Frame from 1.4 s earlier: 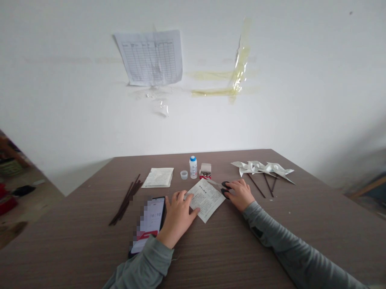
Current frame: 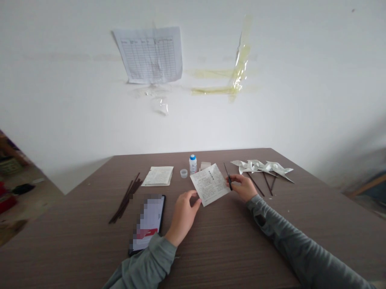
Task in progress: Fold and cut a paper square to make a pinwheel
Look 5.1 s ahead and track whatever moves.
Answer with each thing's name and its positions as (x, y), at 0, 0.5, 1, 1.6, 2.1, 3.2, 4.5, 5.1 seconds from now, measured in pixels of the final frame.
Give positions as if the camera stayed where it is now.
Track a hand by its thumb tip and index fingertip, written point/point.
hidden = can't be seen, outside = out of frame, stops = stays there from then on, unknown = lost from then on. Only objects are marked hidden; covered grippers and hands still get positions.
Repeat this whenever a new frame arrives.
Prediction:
black-handled scissors: (229, 177) (230, 176) (231, 174) (231, 185) (215, 199) (208, 206) stops
printed paper square: (210, 185) (210, 183) (210, 183) (199, 178) (191, 170) (189, 168) stops
left hand: (198, 200)/(199, 195) (202, 197)/(198, 194) (206, 199)/(202, 196) (203, 193)/(194, 195) (195, 184)/(187, 186) stops
right hand: (226, 184)/(226, 181) (222, 182)/(225, 180) (221, 181)/(226, 179) (220, 188)/(234, 187) (207, 202)/(210, 200) (199, 214)/(205, 211) stops

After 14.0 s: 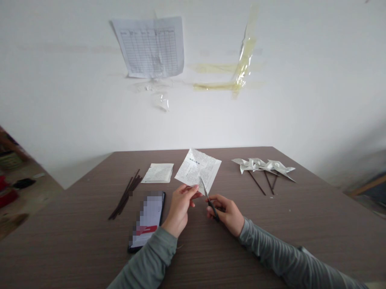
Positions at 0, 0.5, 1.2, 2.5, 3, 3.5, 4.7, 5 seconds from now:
black-handled scissors: (208, 198) (208, 198) (208, 198) (215, 204) (228, 182) (227, 186) (220, 190) (220, 189)
printed paper square: (198, 170) (198, 170) (199, 171) (195, 174) (204, 182) stops
left hand: (202, 185)/(197, 188) (203, 185)/(197, 188) (204, 185)/(198, 188) (196, 181)/(191, 187) (201, 189)/(196, 194) (206, 190)/(199, 191) (202, 191)/(198, 190) (206, 192)/(200, 190)
right hand: (199, 208)/(204, 205) (198, 208)/(204, 205) (198, 208)/(204, 205) (208, 207)/(210, 201) (220, 184)/(224, 181) (218, 187)/(224, 182) (211, 195)/(216, 188) (211, 195)/(217, 188)

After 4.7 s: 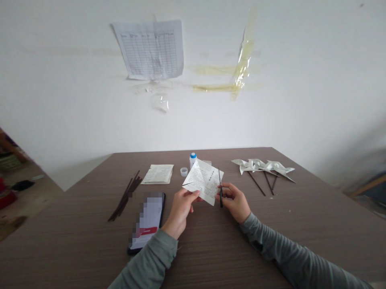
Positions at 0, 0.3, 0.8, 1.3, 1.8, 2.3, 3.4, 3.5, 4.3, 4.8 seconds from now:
black-handled scissors: (221, 190) (221, 190) (220, 189) (219, 191) (211, 201) (209, 206) stops
printed paper square: (203, 181) (204, 180) (204, 178) (194, 173) (188, 170) (187, 169) stops
left hand: (203, 191)/(198, 190) (207, 193)/(201, 191) (208, 196)/(205, 193) (201, 189)/(195, 188) (196, 185)/(189, 187) (193, 184)/(188, 187) stops
right hand: (212, 195)/(217, 188) (212, 195)/(217, 188) (210, 194)/(217, 188) (211, 194)/(212, 193) (202, 212)/(207, 206) (201, 216)/(205, 212) stops

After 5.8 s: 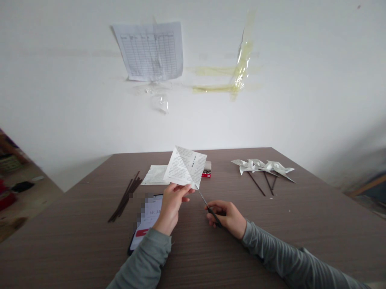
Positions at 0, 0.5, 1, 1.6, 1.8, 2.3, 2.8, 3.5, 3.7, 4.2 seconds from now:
printed paper square: (186, 167) (187, 168) (188, 168) (188, 168) (188, 169) (190, 170) (190, 169) (190, 169) (192, 169) (193, 170)

